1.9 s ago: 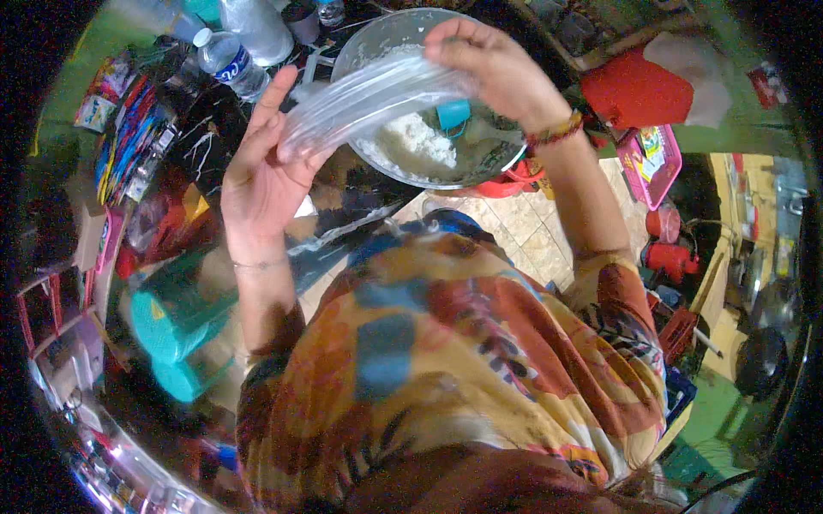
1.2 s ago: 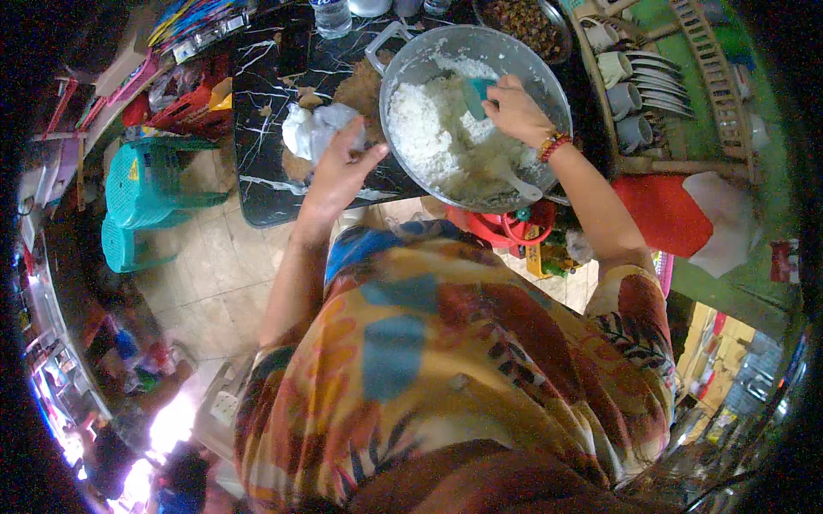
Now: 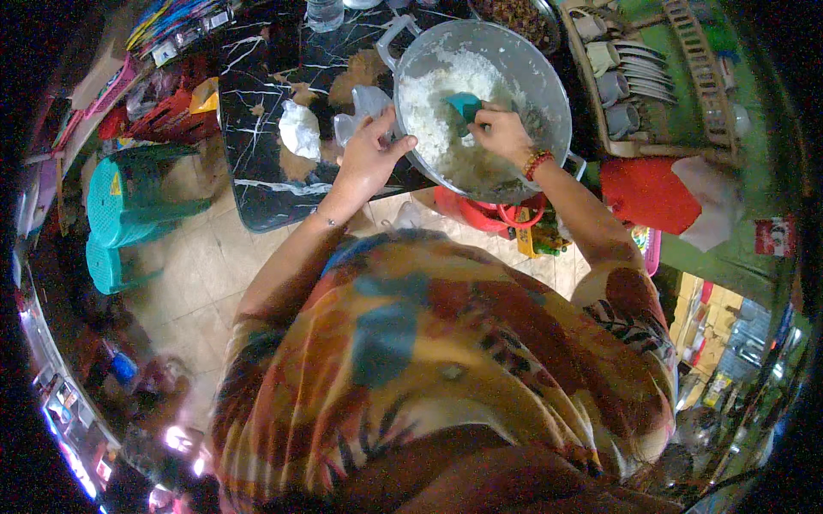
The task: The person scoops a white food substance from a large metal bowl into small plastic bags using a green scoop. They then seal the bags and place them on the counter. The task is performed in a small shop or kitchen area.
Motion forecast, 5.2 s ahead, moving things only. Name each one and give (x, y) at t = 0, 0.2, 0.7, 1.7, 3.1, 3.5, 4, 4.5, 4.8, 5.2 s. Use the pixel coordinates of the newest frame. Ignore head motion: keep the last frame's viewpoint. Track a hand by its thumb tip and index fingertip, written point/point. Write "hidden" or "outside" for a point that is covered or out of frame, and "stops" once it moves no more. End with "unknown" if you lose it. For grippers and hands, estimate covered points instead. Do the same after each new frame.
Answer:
clear plastic bag: (364, 113) (364, 113) (367, 116) (357, 108) (507, 102) (487, 64) (308, 25) (269, 54) (281, 64) (348, 66)
teal plastic scoop cup: (464, 107) (457, 123) (438, 140) (435, 130) (541, 96) (587, 77) (448, 96) (436, 83) (428, 78) (464, 67)
left hand: (411, 142)/(396, 106) (413, 145)/(395, 107) (416, 152)/(394, 110) (406, 141)/(389, 99) (496, 95)/(505, 43) (469, 34)/outside (270, 14)/outside (224, 58)/(232, 16) (229, 75)/(229, 28) (322, 75)/(315, 0)
right hand: (471, 128)/(476, 123) (461, 141)/(471, 140) (450, 119)/(447, 125) (463, 134)/(464, 147) (510, 51)/(537, 45) (609, 46)/(585, 39) (446, 108)/(458, 108) (452, 89)/(456, 98) (433, 86)/(442, 93) (491, 88)/(500, 99)

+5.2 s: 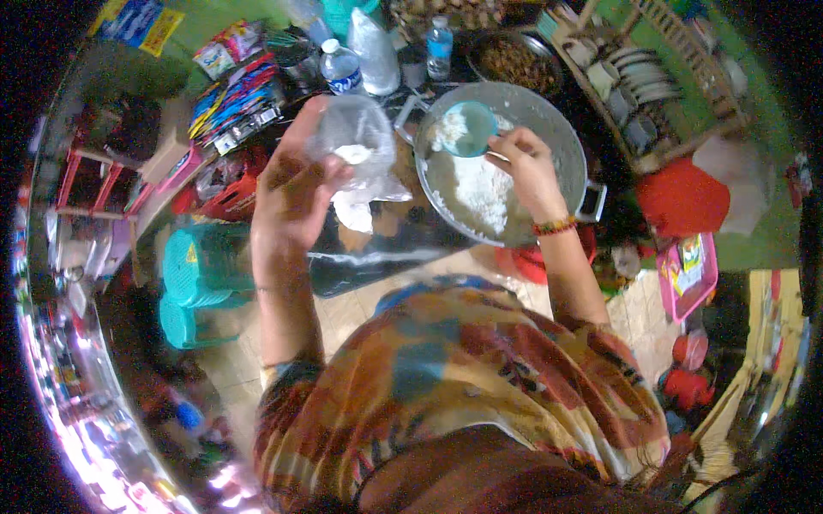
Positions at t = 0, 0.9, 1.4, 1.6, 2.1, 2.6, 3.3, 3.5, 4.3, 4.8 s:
clear plastic bag: (358, 152) (463, 132) (451, 141) (436, 160) (361, 232) (395, 238) (400, 238) (398, 236) (399, 232) (390, 246)
teal plastic scoop cup: (465, 130) (544, 98) (513, 184) (513, 184) (496, 167) (500, 143) (450, 140) (447, 159) (459, 167) (381, 214)
left hand: (337, 161)/(324, 105) (447, 128)/(426, 69) (407, 133)/(406, 67) (352, 141)/(356, 92) (317, 241)/(313, 183) (371, 258)/(361, 218) (379, 254)/(369, 215) (380, 250)/(367, 211) (383, 240)/(372, 203) (383, 247)/(365, 200)
right hand: (493, 142)/(504, 149) (582, 116)/(578, 120) (477, 164)/(475, 125) (494, 133)/(497, 121) (486, 153)/(480, 148) (495, 152)/(504, 145) (454, 140)/(466, 144) (444, 166)/(459, 169) (488, 164)/(496, 180) (403, 244)/(414, 237)

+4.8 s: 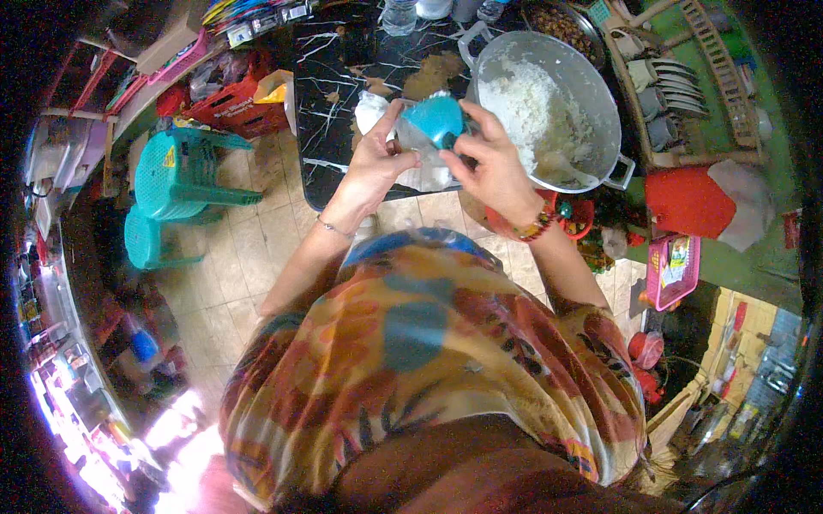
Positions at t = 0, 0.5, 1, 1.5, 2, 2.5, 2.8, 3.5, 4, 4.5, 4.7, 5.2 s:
clear plastic bag: (424, 162) (406, 161) (400, 151) (367, 149) (331, 137) (292, 147) (299, 167) (299, 130) (292, 158) (303, 197) (308, 237) (361, 177)
teal plastic scoop cup: (435, 121) (436, 121) (537, 83) (539, 110) (541, 136) stops
left hand: (419, 160)/(405, 109) (401, 162)/(389, 111) (371, 171)/(367, 118) (320, 143)/(323, 100) (288, 118)/(295, 105) (239, 105)/(223, 79) (330, 172)/(312, 124) (217, 192)/(213, 130) (296, 235)/(265, 171) (339, 268)/(327, 234) (351, 268)/(349, 235) (369, 204)/(369, 195)
right hand: (447, 160)/(460, 155) (438, 147)/(454, 148) (531, 98)/(568, 83) (412, 133)/(422, 123) (374, 103)/(379, 99) (294, 96)/(304, 85) (292, 136)/(297, 129) (260, 143)/(268, 141) (262, 172)/(271, 166) (288, 234)/(290, 238) (294, 280)/(301, 281) (347, 193)/(331, 184)

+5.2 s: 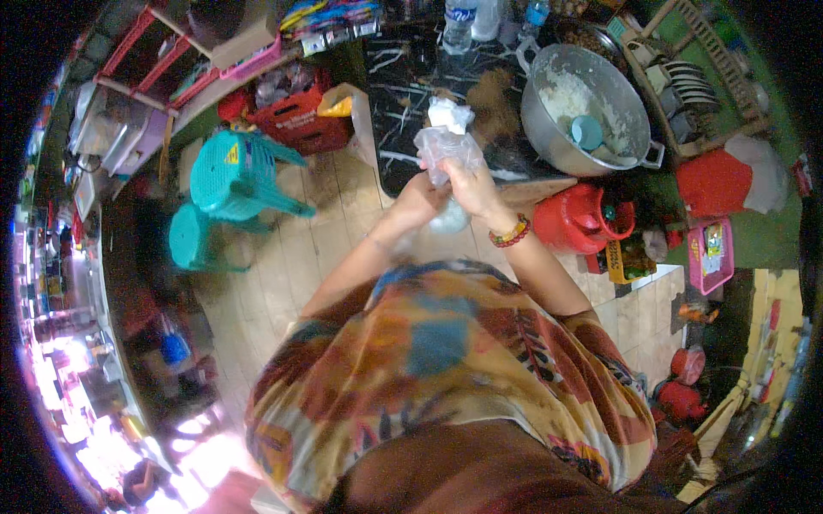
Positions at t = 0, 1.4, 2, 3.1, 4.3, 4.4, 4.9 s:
clear plastic bag: (447, 154) (444, 115) (459, 136) (418, 166) (452, 118) stops
teal plastic scoop cup: (586, 132) (586, 132) (586, 132) (586, 132) (586, 132) (586, 132) (570, 140)
translucent white rice paddle: hidden hidden hidden hidden (608, 139) (620, 150) (620, 154)
left hand: (451, 182)/(449, 179) (411, 131)/(417, 126) (431, 123)/(426, 123) (412, 150)/(408, 142) (459, 73)/(460, 72) (501, 62)/(503, 63) (590, 135)/(592, 142)
right hand: (440, 160)/(425, 154) (435, 99)/(460, 82) (419, 146)/(418, 140) (423, 159)/(433, 152) (581, 158)/(585, 147) (624, 173)/(628, 162) (623, 178)/(618, 167)

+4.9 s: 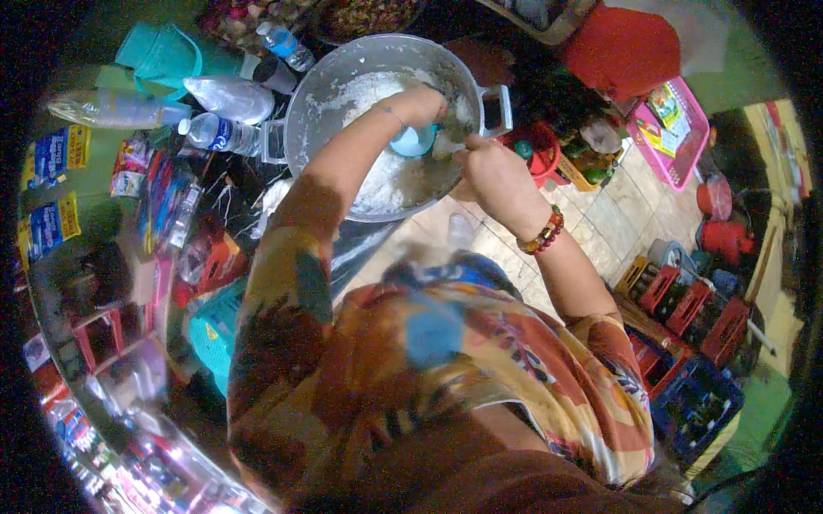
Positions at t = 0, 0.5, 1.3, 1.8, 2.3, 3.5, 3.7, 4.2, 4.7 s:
teal plastic scoop cup: (413, 137) (369, 129) (288, 128) (296, 123) (362, 115) (322, 128) (321, 133) (332, 139) (335, 142)
translucent white rice paddle: (449, 150) hidden hidden (385, 112) (421, 120) (362, 109) (384, 121) (383, 104) (358, 108)
left hand: (429, 113)/(440, 114) (351, 132)/(349, 132) (273, 167)/(272, 168) (306, 154)/(296, 150) (362, 168)/(363, 161) (307, 166)/(300, 166) (302, 172)/(295, 174) (306, 177)/(301, 176) (313, 179)/(306, 176)
right hand: (475, 171)/(463, 159) (432, 125)/(418, 103) (398, 108)/(385, 102) (429, 93)/(425, 80) (440, 116)/(450, 105) (425, 145)/(414, 121) (440, 150)/(422, 122) (445, 153)/(419, 122) (436, 158)/(406, 124)

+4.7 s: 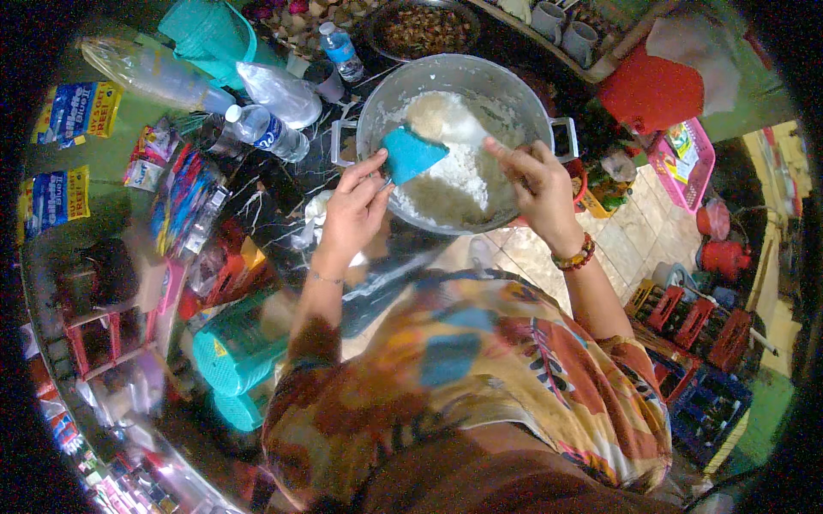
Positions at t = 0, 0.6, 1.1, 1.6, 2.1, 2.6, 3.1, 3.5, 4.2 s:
teal plastic scoop cup: (413, 154) (373, 130) (427, 129) (441, 142) (443, 142) (447, 136) (402, 141) (407, 143) (401, 126)
translucent white rice paddle: (449, 122) (449, 141) (468, 151) (486, 160) (485, 151) (481, 131) (473, 140) (475, 134) (471, 164)
left hand: (389, 189)/(383, 185) (353, 165)/(348, 170) (400, 172)/(404, 167) (417, 186)/(420, 187) (433, 188)/(438, 185) (439, 180)/(446, 165) (415, 187)/(421, 176) (421, 185)/(428, 167) (394, 151)/(383, 152)
right hand: (513, 178)/(493, 144) (507, 183)/(484, 159) (515, 166)/(509, 151) (515, 174)/(515, 164) (496, 148)/(507, 142) (498, 130)/(509, 125) (517, 129)/(520, 126) (524, 119)/(525, 121) (488, 153)/(494, 148)

